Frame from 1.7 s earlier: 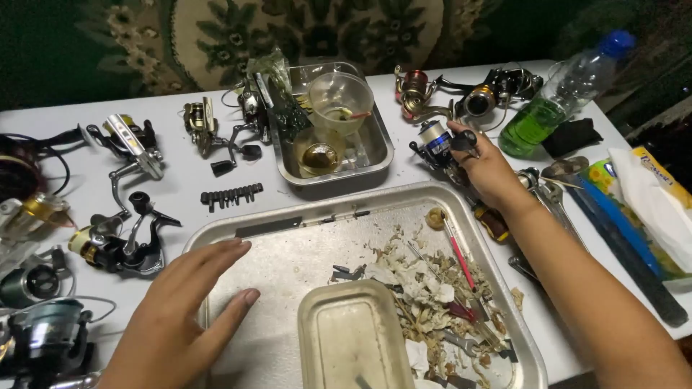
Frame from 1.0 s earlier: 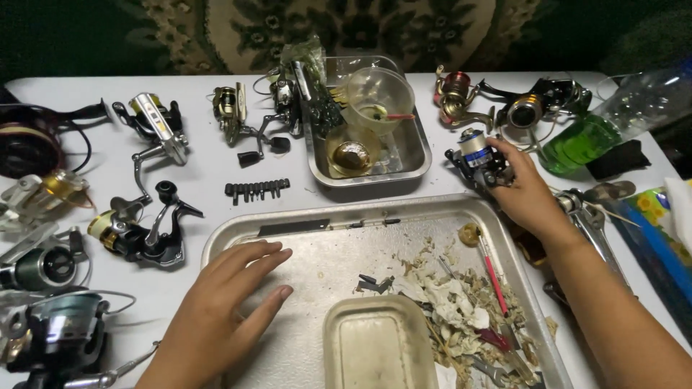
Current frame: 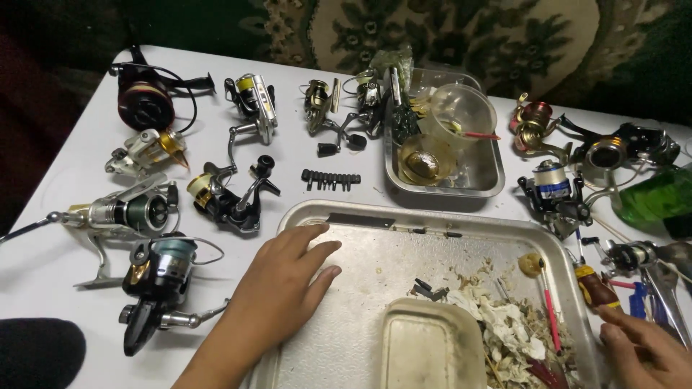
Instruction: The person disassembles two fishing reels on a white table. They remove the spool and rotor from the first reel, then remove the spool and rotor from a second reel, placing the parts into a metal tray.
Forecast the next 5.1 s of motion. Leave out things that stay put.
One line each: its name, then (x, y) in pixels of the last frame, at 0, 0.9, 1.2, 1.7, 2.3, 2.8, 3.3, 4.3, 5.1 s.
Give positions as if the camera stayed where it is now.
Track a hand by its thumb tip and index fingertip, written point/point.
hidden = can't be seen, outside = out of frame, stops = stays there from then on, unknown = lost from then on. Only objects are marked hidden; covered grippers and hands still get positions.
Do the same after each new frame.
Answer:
black spinning reel with pale yellow line: (371, 99) (371, 99) (371, 99) (371, 99) (371, 99) (370, 96) (375, 66) (513, 263) (536, 263)
left hand: (335, 271)/(336, 245) (324, 266)/(320, 233) (324, 279)/(351, 248) (365, 308)/(370, 281) (359, 333)/(345, 333) (342, 305)/(347, 325) (353, 304)/(358, 311) (371, 323)/(384, 302) (362, 306)/(374, 289)
right hand: (601, 328)/(600, 308) (588, 301)/(586, 295) (608, 302)/(592, 303) (600, 287)/(552, 269) (387, 91)/(406, 56) (385, 71)/(385, 79) (409, 43)/(404, 40) (609, 256)/(590, 234) (604, 267)/(589, 244)

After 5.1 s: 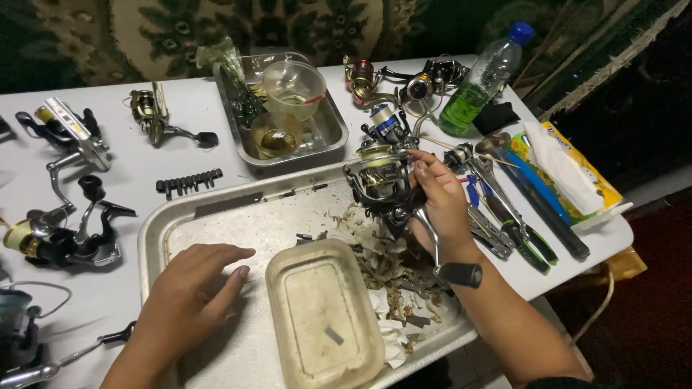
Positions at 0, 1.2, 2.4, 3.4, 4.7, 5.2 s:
black spinning reel with pale yellow line: (384, 184) (460, 149) (404, 181) (384, 192) (373, 201) (353, 208)
left hand: (243, 274)/(251, 256) (240, 266)/(245, 251) (240, 277)/(251, 249) (359, 203)/(377, 178) (324, 211)/(323, 162) (335, 229)/(346, 183)
right hand: (418, 164)/(407, 153) (475, 183)/(440, 164) (443, 156)/(429, 145) (441, 160)/(431, 171) (466, 193)/(449, 188) (439, 187)/(420, 178)

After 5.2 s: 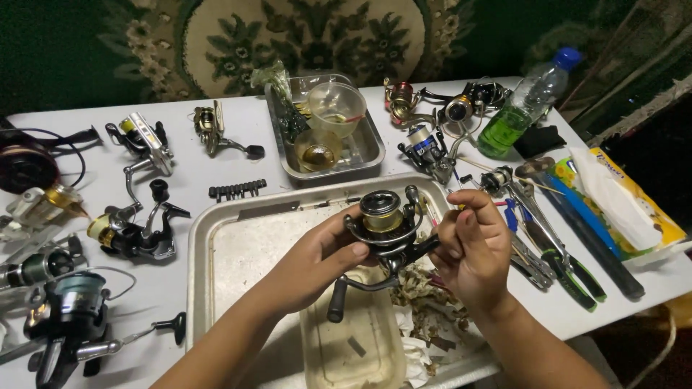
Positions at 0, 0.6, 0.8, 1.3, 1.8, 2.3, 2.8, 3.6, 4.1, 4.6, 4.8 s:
black spinning reel with pale yellow line: (385, 227) (377, 231) (389, 257) (384, 254) (380, 253) (378, 224) (313, 201) (305, 216) (313, 216) stops
left hand: (367, 246)/(379, 203) (359, 250)/(359, 190) (363, 263)/(377, 225) (355, 243)/(369, 222) (349, 244)/(362, 222) (360, 243)/(369, 212) (302, 197)/(323, 194) (297, 209)/(323, 207) (306, 205)/(328, 204) stops
right hand: (472, 212)/(453, 203) (429, 237)/(423, 215) (423, 233)/(414, 223) (422, 264)/(400, 272) (430, 260)/(398, 267) (420, 217)/(402, 199) (367, 193)/(350, 175) (333, 181)/(315, 177) (343, 192)/(336, 183) (338, 186)/(336, 178) (337, 184)/(324, 174)

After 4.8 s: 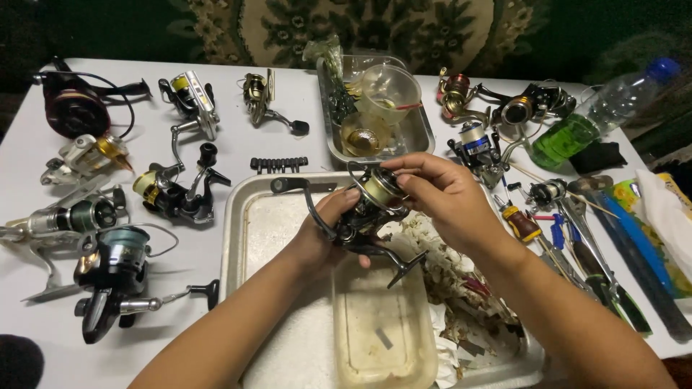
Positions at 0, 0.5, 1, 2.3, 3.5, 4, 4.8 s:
black spinning reel with pale yellow line: (368, 207) (365, 206) (366, 207) (365, 205) (361, 198) (364, 205) (377, 167)
left hand: (357, 193)/(381, 198) (358, 188)/(380, 195) (360, 194)/(378, 200) (371, 202)/(371, 191) (363, 198)/(363, 183) (373, 211)/(371, 189) (380, 174)/(376, 157)
right hand: (399, 177)/(385, 163) (394, 176)/(391, 167) (401, 180)/(397, 173) (407, 179)/(400, 174) (402, 173)/(399, 157) (405, 189)/(393, 174) (420, 163)/(413, 145)

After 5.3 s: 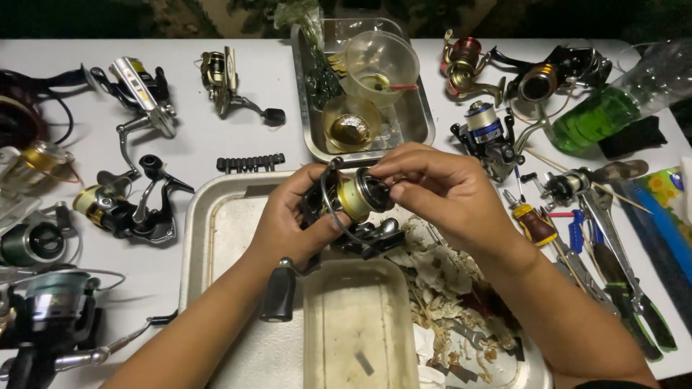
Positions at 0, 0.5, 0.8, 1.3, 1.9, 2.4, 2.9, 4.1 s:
black spinning reel with pale yellow line: (341, 201) (346, 212) (344, 187) (328, 192) (279, 164) (272, 161) (271, 165) (340, 199)
small deep steel tray holding cups: (362, 93) (362, 93) (362, 93) (362, 93) (362, 91) (366, 106) (367, 108) (372, 105)
left hand: (348, 215)/(345, 179) (350, 228)/(349, 193) (348, 198)/(349, 166) (332, 197)/(332, 173) (268, 167)/(283, 152) (266, 167)/(279, 152) (268, 166)/(274, 146) (347, 197)/(348, 184)
right hand: (390, 192)/(376, 170) (403, 209)/(387, 183) (402, 178)/(387, 153) (388, 165)/(365, 148) (370, 181)/(363, 150) (387, 182)/(368, 166) (387, 194)/(372, 177) (384, 185)/(370, 187)

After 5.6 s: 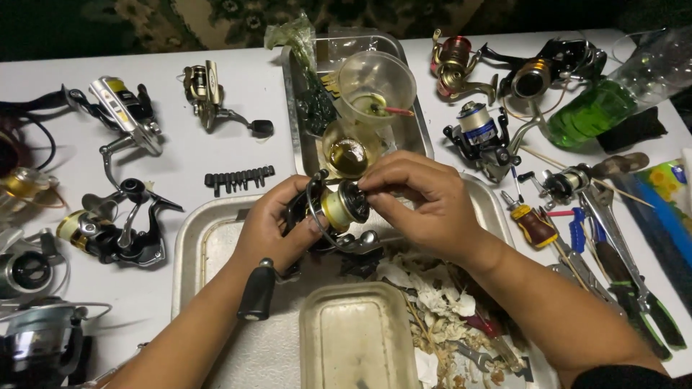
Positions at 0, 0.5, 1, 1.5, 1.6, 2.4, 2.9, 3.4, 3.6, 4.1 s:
left hand: (328, 217)/(330, 196) (330, 216)/(328, 195) (327, 219)/(323, 193) (333, 223)/(323, 192) (330, 225)/(319, 192) (331, 231)/(319, 192) (329, 230)/(318, 193) (331, 228)/(318, 193) (329, 230)/(316, 196) (323, 230)/(311, 195)
right hand: (367, 193)/(362, 187) (369, 187)/(366, 179) (368, 185)/(365, 180) (370, 184)/(365, 183) (372, 184)/(366, 185) (368, 201)/(363, 191) (363, 200)/(358, 190) (359, 195)/(352, 187) (358, 200)/(351, 190) (358, 205)/(352, 191)

